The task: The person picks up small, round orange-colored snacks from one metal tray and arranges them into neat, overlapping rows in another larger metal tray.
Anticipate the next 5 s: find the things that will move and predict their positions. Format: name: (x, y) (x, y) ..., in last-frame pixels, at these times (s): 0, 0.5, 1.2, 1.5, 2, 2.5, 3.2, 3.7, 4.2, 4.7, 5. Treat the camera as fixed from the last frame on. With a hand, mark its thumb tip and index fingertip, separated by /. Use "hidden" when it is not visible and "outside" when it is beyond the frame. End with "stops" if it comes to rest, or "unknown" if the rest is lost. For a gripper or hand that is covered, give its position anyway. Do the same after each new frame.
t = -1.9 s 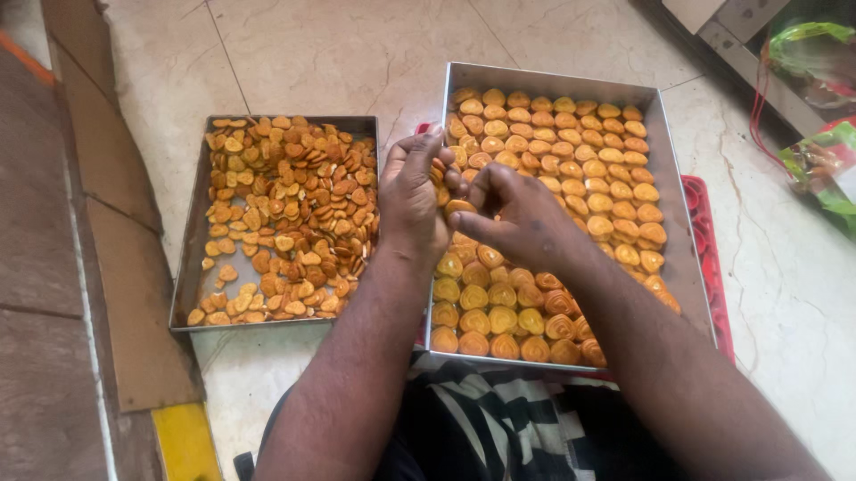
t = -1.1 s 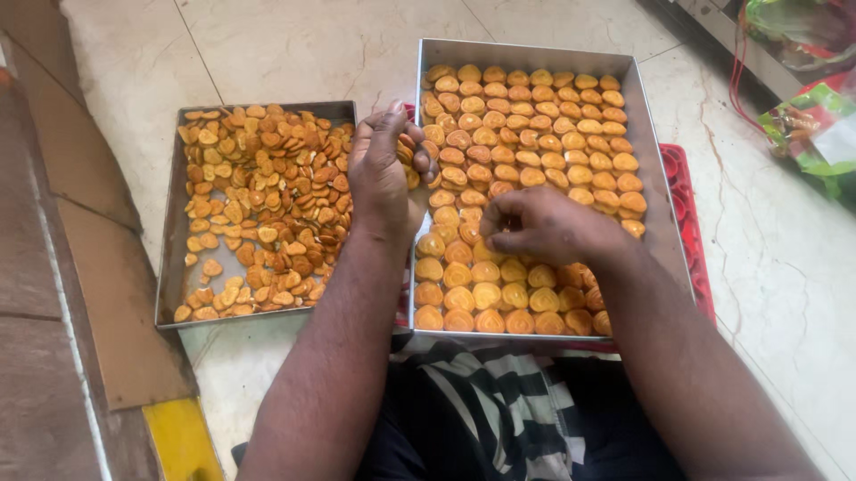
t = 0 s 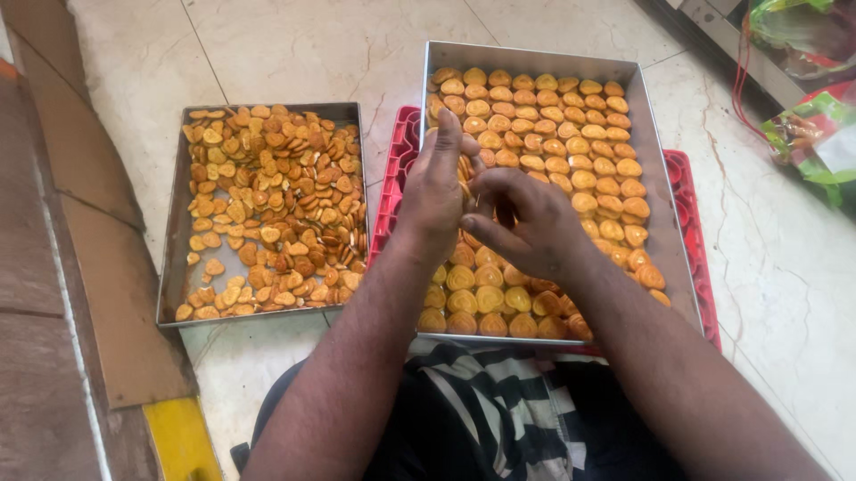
first handful of orange snacks: (465, 180) (440, 181) (443, 186) (445, 188) (447, 191) hidden hidden (466, 197) (502, 208) (489, 203) (481, 200)
round orange snack: hidden (498, 170) (488, 191) (492, 193) (506, 198) (514, 247) (508, 248) (510, 254) hidden hidden hidden
round orange snack: hidden hidden hidden hidden hidden hidden hidden hidden hidden (545, 223) (537, 247)
left hand: (437, 112)/(475, 144) (414, 107)/(449, 136) (208, 132)/(227, 156) (226, 131)/(232, 162) (452, 130)/(454, 141) (468, 141)/(461, 152) (472, 141)/(466, 152) (466, 135)/(473, 159) (540, 208)/(527, 202) (511, 175)/(500, 184) (506, 171)/(492, 179)
right hand: (466, 222)/(478, 190) (517, 177)/(517, 165) (500, 185)/(490, 171) (502, 185)/(496, 171) (522, 207)/(510, 196) (524, 247)/(515, 237) (520, 256)/(509, 233) (512, 234)/(509, 207) (518, 236)/(534, 209) (550, 228)/(550, 212) (543, 245)/(541, 238)

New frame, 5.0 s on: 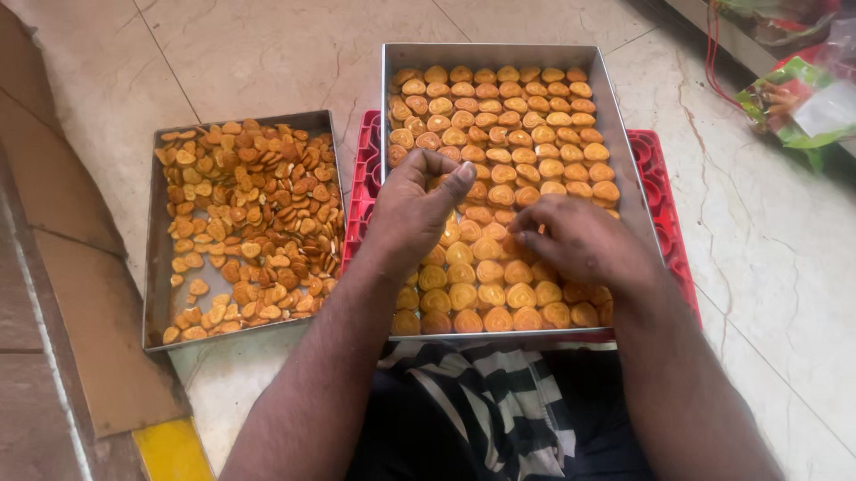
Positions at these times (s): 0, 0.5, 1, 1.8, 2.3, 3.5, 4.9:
first handful of orange snacks: (450, 198) (440, 194) (481, 218) hidden hidden hidden hidden
round orange snack: hidden hidden hidden (545, 219) (539, 244) hidden hidden
left hand: (471, 168)/(460, 176) (427, 141)/(447, 162) (501, 229)/(496, 177) (467, 200)/(464, 180) (467, 200)/(465, 179) (480, 180)/(499, 168) (446, 155)/(443, 162)
right hand: (521, 238)/(519, 230) (519, 240)/(517, 232) (499, 229)/(500, 201) (544, 222)/(546, 198) (551, 240)/(550, 229) (504, 278)/(515, 231) (531, 270)/(522, 254)

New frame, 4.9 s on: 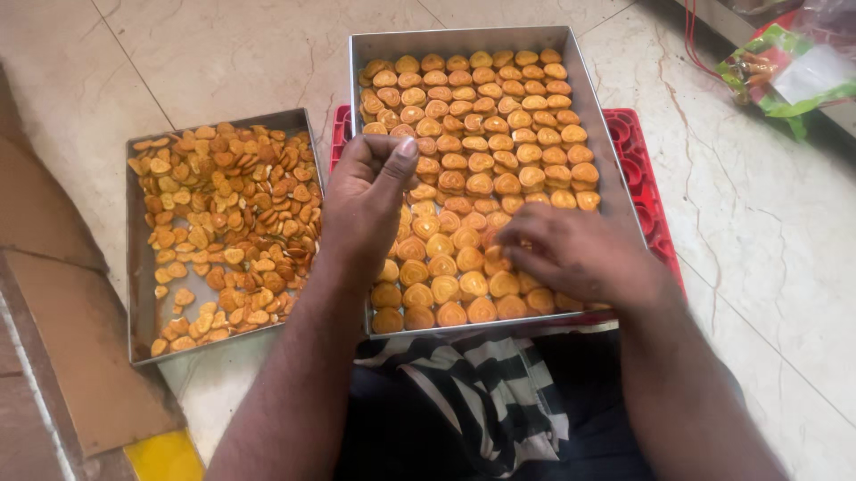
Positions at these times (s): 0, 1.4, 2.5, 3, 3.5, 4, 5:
round orange snack: hidden (440, 232) (570, 223) (572, 225) hidden hidden hidden
left hand: (411, 146)/(411, 153) (371, 152)/(445, 151) (447, 169)/(488, 190) (445, 168)/(487, 190) (255, 112)/(266, 125) (236, 252)/(209, 257) (248, 230)/(236, 224)
right hand: (510, 258)/(501, 242) (473, 250)/(470, 218) (584, 225)/(571, 210) (587, 229)/(572, 214) (585, 208)/(583, 198) (596, 178)/(604, 135) (582, 185)/(595, 158)

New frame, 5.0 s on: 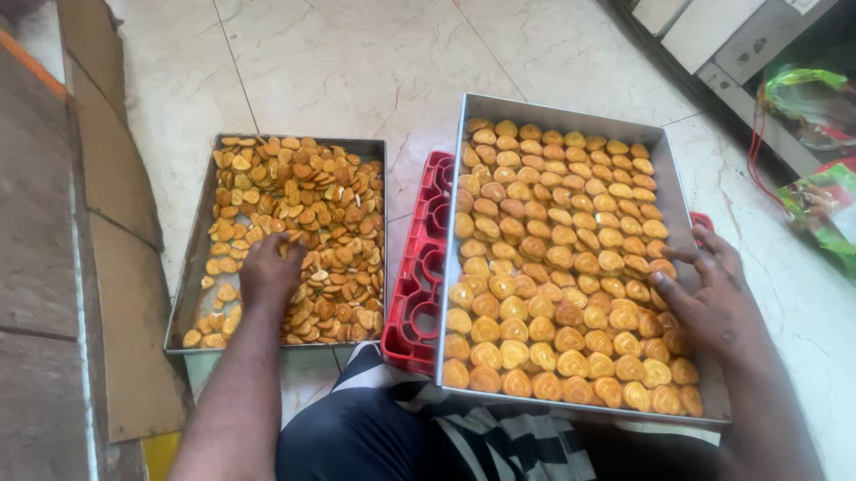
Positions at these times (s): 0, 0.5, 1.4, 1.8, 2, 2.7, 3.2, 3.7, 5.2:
second handful of orange snacks: (289, 249) (255, 234) (344, 196) (606, 295) (629, 350) (607, 343) (604, 346) (596, 322) (456, 235)
round orange snack: hidden hidden hidden hidden hidden (715, 291) (675, 311) (676, 315) hidden
left hand: (301, 247)/(290, 238) (271, 231)/(250, 224) (313, 151)/(344, 164) (593, 233)/(627, 275) (649, 292)/(643, 323) (627, 291)/(617, 301) (634, 298)/(616, 303) (614, 270)/(608, 286) (471, 182)/(472, 203)
right hand: (656, 278)/(670, 253) (659, 273)/(670, 258) (666, 268)/(672, 256) (687, 299)/(701, 270) (647, 350)/(663, 307) (732, 297)/(732, 282) (687, 306)/(683, 297) (687, 321)/(679, 306) (502, 223)/(506, 206)

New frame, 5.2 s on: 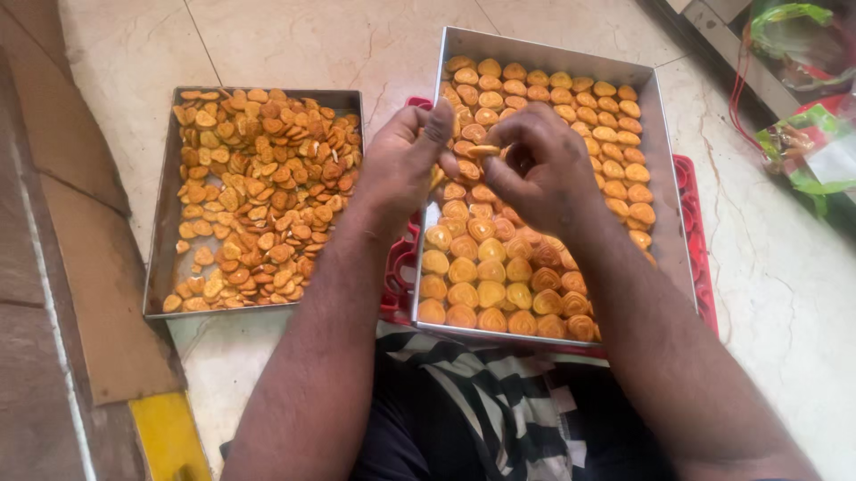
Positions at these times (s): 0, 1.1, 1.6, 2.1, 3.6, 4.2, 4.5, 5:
second handful of orange snacks: (436, 174) (414, 170) (415, 170) (416, 170) (448, 156) (398, 163) stops
round orange snack: (483, 151) (438, 204) (444, 207) hidden hidden hidden hidden hidden
left hand: (451, 112)/(452, 141) (405, 95)/(416, 125) (407, 96)/(419, 121) (409, 97)/(419, 121) (495, 165)/(453, 116) (396, 96)/(399, 119) (399, 97)/(400, 119) (403, 101)/(403, 119)
right hand: (484, 160)/(488, 142) (451, 203)/(449, 200) (447, 213)/(440, 198) (440, 201)/(439, 191) (461, 176)/(460, 147) (452, 208)/(440, 197) (462, 200)/(449, 186) (449, 215)/(435, 200)

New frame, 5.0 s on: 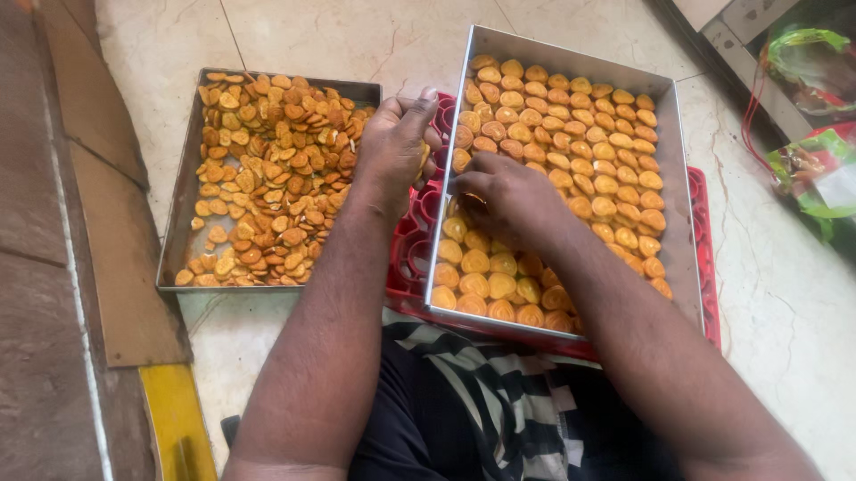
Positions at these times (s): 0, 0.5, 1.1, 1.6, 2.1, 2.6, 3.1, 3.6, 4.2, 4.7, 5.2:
second handful of orange snacks: (424, 158) (426, 158) (446, 158) (447, 155) (448, 152) (449, 149) (423, 146) (417, 143) (411, 138) (408, 135) (405, 133)
round orange snack: hidden hidden hidden hidden hidden hidden (482, 150) (461, 177) (466, 181) (459, 187) hidden
left hand: (431, 93)/(428, 111) (432, 92)/(430, 114) (429, 83)/(456, 117) (445, 90)/(463, 126) (475, 103)/(460, 143) (415, 87)/(455, 136) (373, 89)/(418, 130) (368, 85)/(412, 126) (363, 79)/(408, 120) (365, 78)/(404, 117) (363, 74)/(404, 114)
right hand: (466, 208)/(453, 193) (466, 206)/(459, 192) (467, 177)/(472, 150) (457, 187)/(467, 157) (466, 184)/(474, 163) (453, 189)/(463, 166) (478, 159)/(493, 148) (469, 181)/(464, 168) (476, 175)/(466, 163) (464, 186)/(457, 175) (454, 185)/(456, 176)

